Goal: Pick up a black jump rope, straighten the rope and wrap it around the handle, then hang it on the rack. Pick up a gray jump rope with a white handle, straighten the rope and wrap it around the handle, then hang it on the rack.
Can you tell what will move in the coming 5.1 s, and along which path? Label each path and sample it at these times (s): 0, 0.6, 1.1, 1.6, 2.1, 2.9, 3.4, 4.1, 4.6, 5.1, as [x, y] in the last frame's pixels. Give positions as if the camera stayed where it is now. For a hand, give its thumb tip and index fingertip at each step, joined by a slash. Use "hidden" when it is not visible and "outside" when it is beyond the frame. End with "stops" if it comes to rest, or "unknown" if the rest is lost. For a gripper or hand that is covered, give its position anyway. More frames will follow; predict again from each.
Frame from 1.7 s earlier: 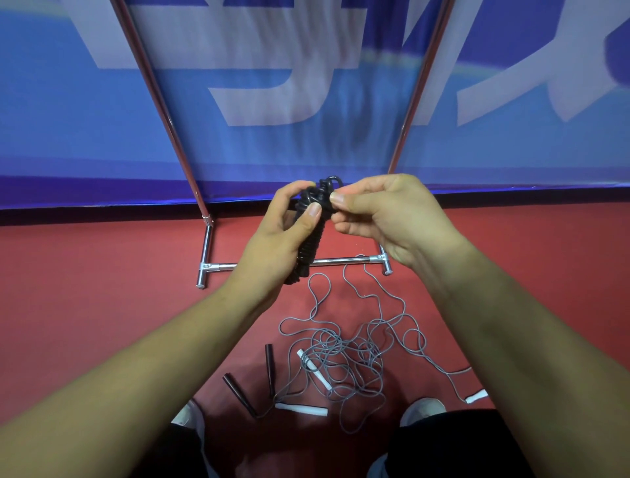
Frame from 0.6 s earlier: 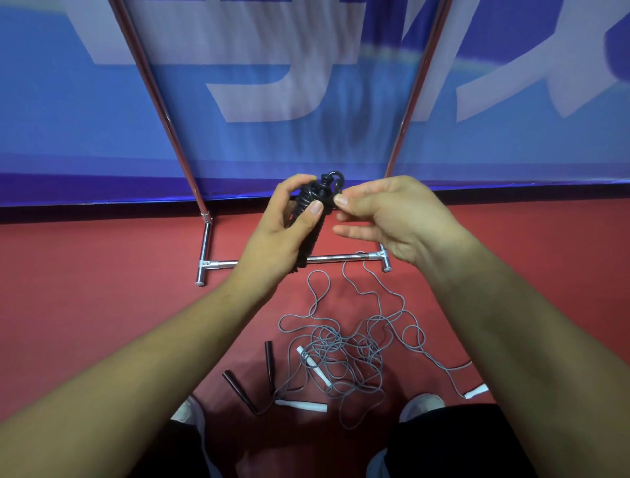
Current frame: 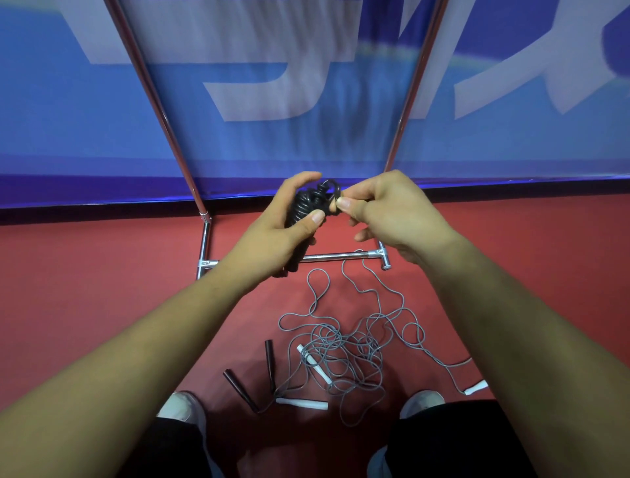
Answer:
black jump rope: [308, 211] [310, 209] [305, 202] [294, 159] outside outside outside outside stops
gray jump rope with white handles: [392, 325] [392, 325] [392, 325] [392, 325] [392, 325] [392, 325] [392, 325] [392, 325] [392, 325] [327, 302]
left hand: [325, 215]/[327, 180] [320, 219]/[333, 181] [310, 219]/[318, 186] [305, 169]/[306, 138] outside outside outside [307, 86]/[301, 93] [279, 295]/[278, 297] [301, 329]/[296, 318]
right hand: [339, 200]/[332, 209] [332, 198]/[334, 207] [327, 183]/[324, 191] [325, 123]/[324, 124] outside outside outside [360, 94]/[374, 91] [331, 292]/[341, 295] [320, 326]/[329, 323]

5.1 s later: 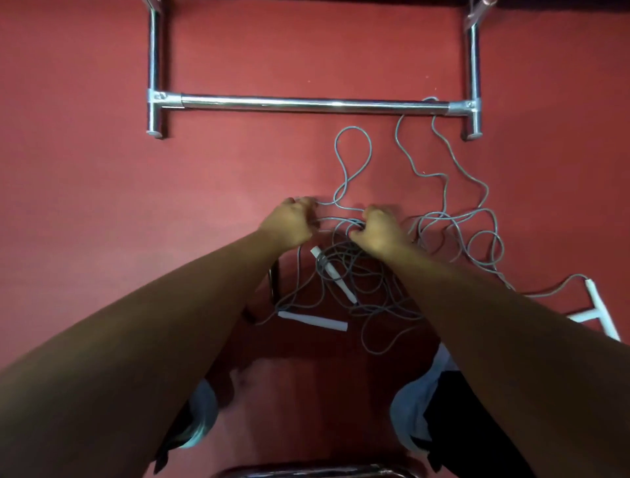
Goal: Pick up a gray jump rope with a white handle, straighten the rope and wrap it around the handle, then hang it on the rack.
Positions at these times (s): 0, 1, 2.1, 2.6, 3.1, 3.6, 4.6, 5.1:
left hand: [321, 231]/[314, 210] outside unknown

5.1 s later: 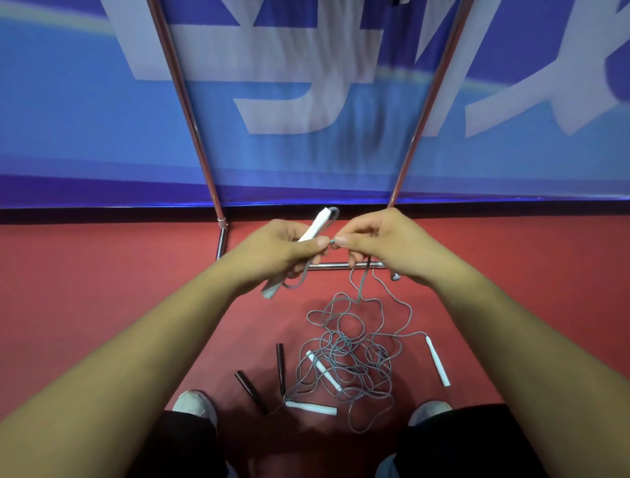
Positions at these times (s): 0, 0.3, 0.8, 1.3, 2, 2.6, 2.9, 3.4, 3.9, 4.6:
gray jump rope with white handles: [325, 256] [303, 237] [322, 251] [304, 232] [321, 252] [324, 251] [314, 233] [321, 256] [295, 243] [298, 244]
left hand: [327, 242]/[319, 260] [271, 192]/[273, 202] [326, 242]/[334, 239] [255, 186]/[259, 193] [311, 220]/[307, 227] [322, 238]/[329, 243] [276, 193]/[278, 199] [318, 226]/[325, 233] [251, 192]/[258, 194] [270, 194]/[273, 202]
right hand: [337, 239]/[337, 247] [367, 276]/[372, 284] [328, 242]/[329, 245] [393, 285]/[397, 292] [345, 258]/[351, 264] [337, 237]/[332, 244] [381, 288]/[384, 295] [333, 235]/[332, 242] [382, 263]/[389, 273] [377, 280]/[382, 289]

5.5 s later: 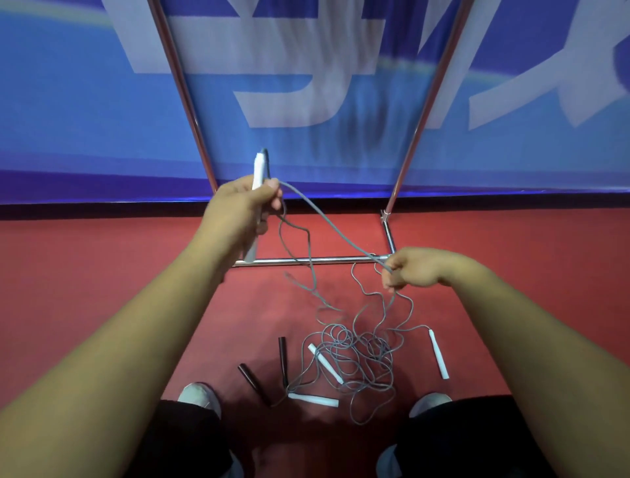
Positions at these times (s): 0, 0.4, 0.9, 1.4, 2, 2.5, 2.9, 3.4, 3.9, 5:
gray jump rope with white handles: [305, 237] [323, 252] [299, 242] [317, 245] [318, 246] [306, 243] [324, 258] [311, 239] [320, 265] [344, 247]
left hand: [275, 185]/[280, 195] [311, 214]/[321, 213] [260, 194]/[267, 193] [310, 209]/[307, 224] [320, 220]/[329, 221] [278, 189]/[278, 197] [312, 226]/[319, 224] [296, 206]/[297, 218] [335, 249]/[343, 261] [349, 262]/[355, 271]
right hand: [390, 281]/[389, 289] [332, 240]/[333, 247] [384, 256]/[388, 259] [348, 251]/[357, 255] [329, 237]/[330, 246] [368, 281]/[372, 288] [331, 255]/[333, 263] [361, 258]/[365, 263] [349, 215]/[348, 226] [370, 199]/[376, 200]

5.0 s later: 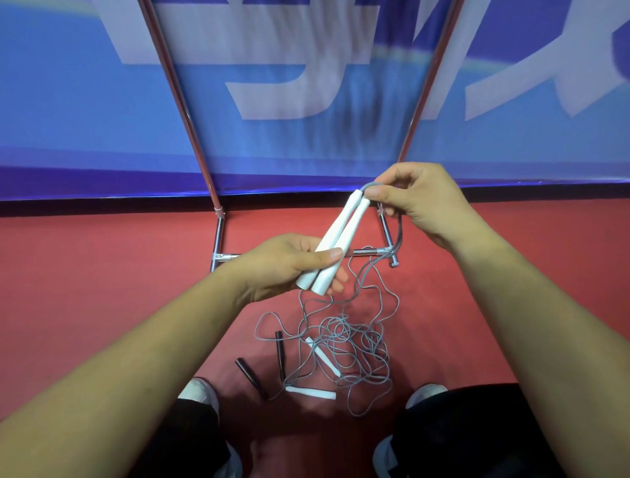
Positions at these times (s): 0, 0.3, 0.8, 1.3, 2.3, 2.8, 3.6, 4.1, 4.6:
gray jump rope with white handles: [338, 239] [338, 240] [282, 178] [255, 178] [248, 184] [261, 202] [311, 229] [334, 251] [340, 231]
left hand: [342, 254]/[349, 263] [342, 264]/[352, 262] [287, 186]/[291, 184] [257, 161]/[261, 155] [262, 169]/[263, 167] [277, 193]/[277, 203] [305, 244]/[290, 249] [333, 273]/[298, 289] [332, 257]/[324, 270]
right hand: [363, 190]/[369, 191] [366, 190]/[367, 190] [340, 208]/[332, 218] [305, 226]/[309, 230] [302, 256]/[298, 255] [311, 247]/[301, 252] [366, 236]/[373, 235] [369, 210]/[381, 207] [366, 215]/[371, 220]

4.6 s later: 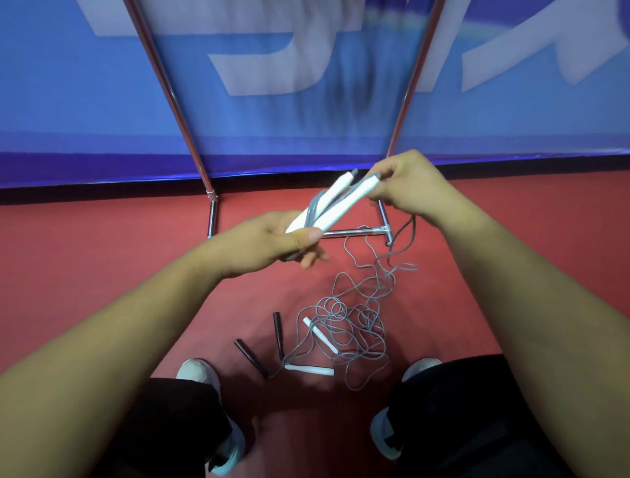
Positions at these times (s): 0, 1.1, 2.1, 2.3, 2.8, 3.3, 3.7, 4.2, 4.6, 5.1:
gray jump rope with white handles: [331, 207] [261, 160] [339, 239] [335, 200] [284, 164] [283, 156] [274, 160] [306, 204] [328, 202] [302, 172]
left hand: [323, 234]/[314, 247] [257, 173]/[237, 166] [329, 257]/[311, 253] [322, 221]/[326, 211] [267, 171]/[271, 166] [279, 182]/[267, 172] [271, 183]/[255, 176] [304, 226]/[270, 215] [317, 231]/[303, 220] [289, 176]/[296, 162]
right hand: [357, 191]/[363, 195] [337, 200]/[332, 209] [341, 179]/[345, 182] [358, 194]/[353, 192] [340, 201]/[350, 197] [348, 195]/[350, 208] [346, 199]/[339, 204] [333, 184]/[344, 194] [355, 169]/[363, 166] [348, 178]/[350, 195]

